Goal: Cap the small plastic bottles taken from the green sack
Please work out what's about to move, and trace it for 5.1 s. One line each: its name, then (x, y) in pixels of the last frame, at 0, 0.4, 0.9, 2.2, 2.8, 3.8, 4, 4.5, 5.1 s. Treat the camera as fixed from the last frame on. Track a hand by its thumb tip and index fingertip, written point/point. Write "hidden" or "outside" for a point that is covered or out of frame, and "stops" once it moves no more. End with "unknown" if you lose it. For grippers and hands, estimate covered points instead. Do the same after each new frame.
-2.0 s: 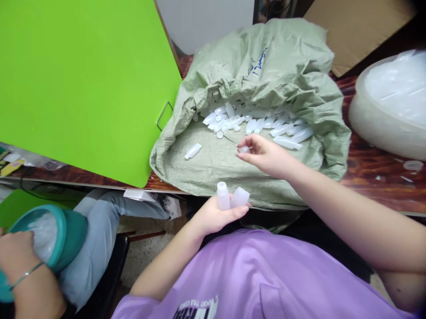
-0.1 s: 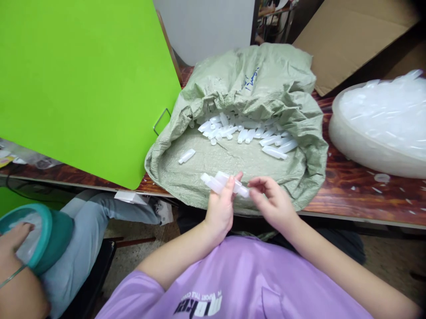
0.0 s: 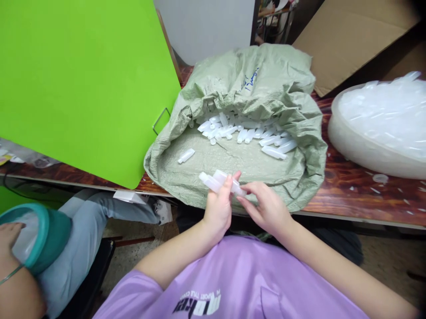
small white plastic bottles: (220, 183) (220, 184) (219, 185) (225, 214) (232, 218) (235, 218) (233, 217) (232, 217) (222, 219)
small translucent cap: hidden hidden hidden (230, 156) (243, 213) (248, 215) (244, 216) hidden hidden
left hand: (233, 177)/(236, 175) (232, 177)/(234, 174) (229, 178)/(234, 178) (237, 235)/(222, 231) (235, 248)/(221, 236) (227, 242)/(224, 229) (225, 242)/(222, 232) (241, 227)/(240, 226) (233, 233)/(229, 227)
right hand: (241, 198)/(242, 188) (242, 193)/(240, 191) (235, 198)/(241, 197) (227, 162)/(221, 157) (254, 219)/(241, 217) (246, 217)/(242, 205) (240, 219)/(241, 216) (233, 211)/(243, 216) (209, 205)/(221, 207)

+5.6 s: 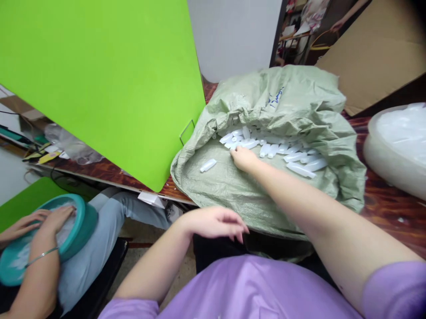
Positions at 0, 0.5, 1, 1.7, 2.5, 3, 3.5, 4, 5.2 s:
small white plastic bottle: (208, 166) (215, 157) (256, 197) (260, 219) (266, 218) (272, 241) (261, 239) (257, 238) hidden
small translucent cap: (233, 151) (249, 168) (280, 199) (283, 223) (285, 219) (287, 240) hidden hidden hidden
left hand: (243, 229)/(248, 231) (218, 164)/(214, 151) (267, 193)/(255, 196) (266, 202)/(266, 232) (273, 225)/(274, 214) (283, 260)/(269, 258) (272, 255)/(275, 262) (268, 254)/(266, 247) (249, 133)/(248, 136)
right hand: (236, 157)/(232, 155) (245, 173)/(245, 167) (280, 207)/(276, 198) (283, 230)/(274, 222) (282, 226)/(277, 210) (278, 243)/(276, 233) (264, 229)/(272, 239) (243, 173)/(246, 173) (270, 174)/(267, 175)

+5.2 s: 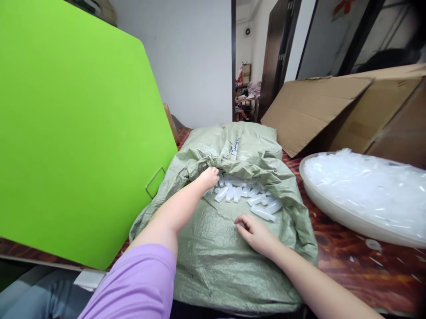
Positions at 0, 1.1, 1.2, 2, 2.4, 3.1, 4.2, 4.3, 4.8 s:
handful of small white plastic bottles: hidden hidden hidden (204, 200) (210, 203) (208, 208) (229, 275) (229, 275) (228, 262)
small translucent cap: hidden hidden hidden hidden hidden (243, 222) (246, 272) (244, 270) (239, 255)
left hand: (217, 180)/(217, 181) (213, 188)/(209, 183) (211, 188)/(206, 179) (213, 204)/(202, 195) (218, 200)/(207, 197) (211, 219)/(206, 204) (223, 302)/(240, 269) (224, 298)/(240, 267) (224, 278)/(232, 251)
right hand: (238, 226)/(236, 227) (240, 222)/(236, 224) (240, 222)/(236, 224) (240, 225)/(236, 227) (240, 226)/(236, 227) (242, 225)/(236, 216) (245, 279)/(243, 275) (244, 272)/(246, 275) (239, 261)/(238, 256)

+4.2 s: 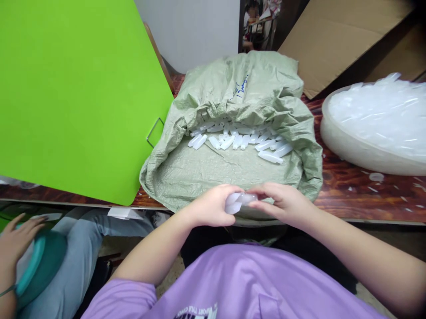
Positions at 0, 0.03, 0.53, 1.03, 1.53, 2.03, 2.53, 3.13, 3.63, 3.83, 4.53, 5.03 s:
handful of small white plastic bottles: (236, 202) (236, 202) (234, 194) (228, 193) (221, 191) (221, 191) (205, 182) (195, 179) (218, 183) (226, 186) (254, 210) (253, 216)
small translucent cap: (252, 198) (251, 197) (245, 188) (239, 187) (231, 188) (231, 188) hidden hidden hidden hidden hidden hidden
small translucent cap: hidden hidden hidden hidden hidden hidden hidden (219, 145) (231, 189) (243, 186) (275, 210) (274, 220)
left hand: (232, 219)/(246, 198) (233, 216)/(246, 196) (231, 205)/(238, 186) (228, 200)/(232, 185) (225, 201)/(228, 187) (226, 201)/(228, 188) (217, 185)/(208, 166) (197, 173)/(196, 168) (217, 170)/(219, 174) (223, 173)/(225, 177) (258, 198)/(253, 196) (253, 204)/(250, 200)
right hand: (252, 202)/(249, 201) (251, 198)/(252, 201) (246, 192)/(243, 190) (236, 183)/(241, 191) (233, 194)/(231, 186) (228, 193)/(236, 194) (216, 140)/(217, 138) (217, 150)/(217, 145) (236, 196)/(227, 192) (241, 191)/(241, 185) (279, 204)/(268, 214) (278, 223)/(270, 216)

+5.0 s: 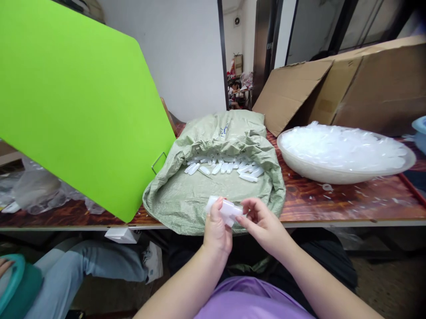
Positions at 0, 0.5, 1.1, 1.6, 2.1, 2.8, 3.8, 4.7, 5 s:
handful of small white plastic bottles: (225, 211) (219, 196) (208, 191) (198, 194) (194, 191) (208, 186) stops
small translucent cap: (240, 213) (230, 198) (215, 191) hidden hidden hidden hidden hidden hidden
small translucent cap: hidden hidden hidden hidden (207, 174) (214, 190) (220, 191) (217, 191) (215, 191)
left hand: (223, 199)/(224, 201) (217, 187)/(220, 189) (203, 183)/(208, 186) (190, 184)/(194, 186) (188, 182)/(190, 183) (203, 179)/(206, 180) stops
right hand: (239, 211)/(240, 212) (227, 197)/(232, 207) (212, 190)/(221, 198) (211, 167)/(212, 166) (201, 178)/(203, 175) (215, 195)/(211, 190) (216, 192)/(218, 194) (214, 192)/(215, 196) (212, 196)/(216, 198)

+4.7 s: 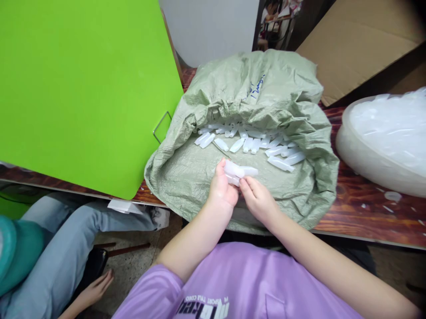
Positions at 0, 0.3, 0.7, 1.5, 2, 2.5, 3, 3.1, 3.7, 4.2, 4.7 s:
handful of small white plastic bottles: (232, 172) (231, 172) (230, 172) (199, 249) hidden hidden hidden hidden hidden hidden hidden
pair of small white plastic bottles: (205, 139) (205, 139) (205, 139) (205, 139) (205, 139) (205, 139) (208, 138) (206, 137) (251, 206) (246, 208) (245, 198)
small translucent cap: hidden hidden hidden hidden (248, 141) (303, 180) (281, 192) (281, 192) (272, 200) (269, 221) (264, 205)
left hand: (224, 159)/(229, 162) (223, 159)/(228, 162) (223, 159)/(226, 161) (209, 246)/(208, 245) unknown
right hand: (238, 184)/(238, 185) (235, 188)/(239, 190) (233, 185)/(232, 186) (226, 138)/(222, 138) (249, 139)/(243, 136) (300, 178)/(294, 176) (280, 194)/(275, 186) (281, 195)/(276, 186) (274, 206)/(266, 195) (273, 229)/(256, 216) (267, 207)/(263, 214)

